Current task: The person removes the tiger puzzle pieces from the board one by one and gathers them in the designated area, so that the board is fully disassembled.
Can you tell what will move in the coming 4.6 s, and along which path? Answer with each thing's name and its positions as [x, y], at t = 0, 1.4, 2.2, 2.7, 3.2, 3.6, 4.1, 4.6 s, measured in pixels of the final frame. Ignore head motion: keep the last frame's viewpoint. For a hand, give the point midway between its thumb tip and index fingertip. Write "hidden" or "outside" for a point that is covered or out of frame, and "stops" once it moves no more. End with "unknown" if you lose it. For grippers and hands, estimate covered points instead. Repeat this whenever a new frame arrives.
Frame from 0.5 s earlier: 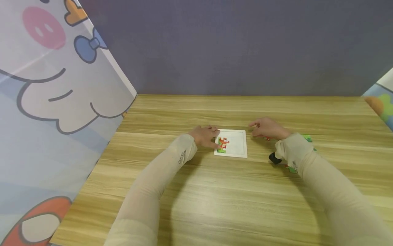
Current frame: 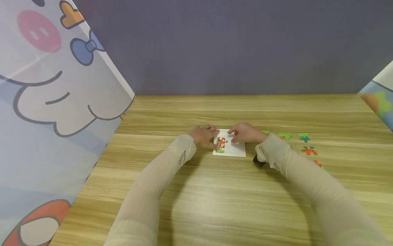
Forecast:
orange and white tiger puzzle edge piece: [222, 141] [222, 142] [228, 143] [236, 141] [250, 139] [259, 138] [265, 138] [271, 142]
right hand: [231, 139] [224, 141] [230, 141] [240, 139] [254, 138] [262, 136] [269, 137] [275, 141]

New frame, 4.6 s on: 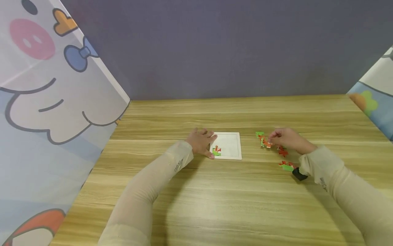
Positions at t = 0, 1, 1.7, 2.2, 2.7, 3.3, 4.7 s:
orange and white tiger puzzle edge piece: [266, 143] [267, 149] [267, 151] [267, 151] hidden hidden hidden
right hand: [270, 142] [271, 148] [268, 144] [244, 143] [227, 150] [219, 151] unknown

